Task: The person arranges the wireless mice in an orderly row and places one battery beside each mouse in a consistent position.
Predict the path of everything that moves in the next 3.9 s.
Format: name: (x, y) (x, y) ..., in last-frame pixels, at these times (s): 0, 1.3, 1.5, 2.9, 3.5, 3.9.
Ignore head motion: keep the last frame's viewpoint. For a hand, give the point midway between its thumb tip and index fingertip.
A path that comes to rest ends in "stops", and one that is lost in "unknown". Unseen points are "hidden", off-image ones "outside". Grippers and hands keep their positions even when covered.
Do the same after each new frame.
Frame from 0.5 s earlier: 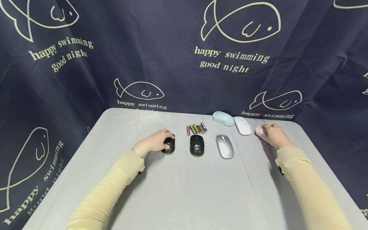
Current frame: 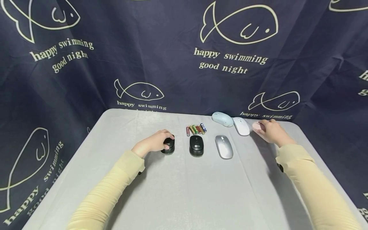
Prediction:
pink wireless mouse: (260, 129) (244, 124) (241, 124) (204, 141) (190, 152) (180, 161)
right hand: (262, 126) (244, 120) (241, 120) (202, 135) (187, 146) (177, 157)

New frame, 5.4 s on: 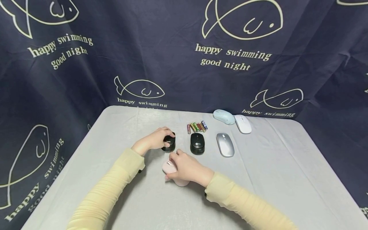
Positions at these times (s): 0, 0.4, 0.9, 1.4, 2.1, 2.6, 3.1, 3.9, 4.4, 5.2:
pink wireless mouse: (175, 172) (176, 173) (176, 173) (175, 174) (175, 174) (172, 174) (169, 173) (164, 173) stops
right hand: (171, 171) (173, 171) (174, 176) (177, 179) (177, 180) (172, 179) (167, 176) (161, 172) stops

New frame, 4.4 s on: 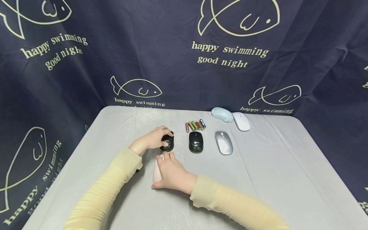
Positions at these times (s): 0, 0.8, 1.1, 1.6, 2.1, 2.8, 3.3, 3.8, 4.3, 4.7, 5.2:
right hand: (157, 172) (158, 173) (161, 168) (172, 156) (189, 142) (207, 130) (214, 127) (221, 124) (228, 122) (233, 120) (240, 120)

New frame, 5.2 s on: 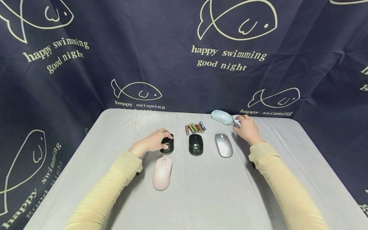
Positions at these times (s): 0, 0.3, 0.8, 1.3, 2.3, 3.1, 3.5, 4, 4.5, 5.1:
white wireless mouse: (240, 123) (240, 123) (240, 123) (240, 122) (240, 123) (242, 120) (242, 118) (239, 117) (234, 121) (227, 132)
right hand: (239, 123) (242, 122) (243, 121) (243, 120) (243, 121) (246, 117) (246, 114) (242, 113) (237, 117) (229, 125)

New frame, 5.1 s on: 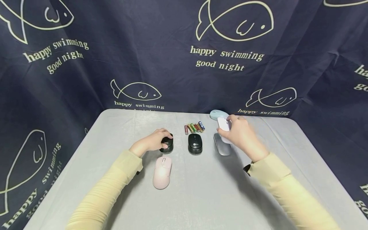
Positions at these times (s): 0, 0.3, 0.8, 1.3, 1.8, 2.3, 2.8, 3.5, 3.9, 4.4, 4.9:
white wireless mouse: (225, 130) (220, 137) (210, 147) (201, 159) (198, 166) (196, 170) (196, 171) stops
right hand: (228, 124) (222, 130) (212, 143) (203, 155) (200, 163) (198, 166) (197, 166) (195, 167) (199, 165) (196, 171) (195, 176)

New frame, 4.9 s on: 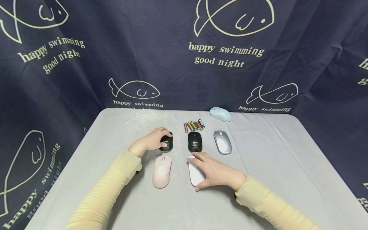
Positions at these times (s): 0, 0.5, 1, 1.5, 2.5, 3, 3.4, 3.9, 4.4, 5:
right hand: (195, 175) (194, 176) (194, 177) (197, 162) (211, 134) (213, 125) (217, 121) (220, 117) (222, 115) (223, 113)

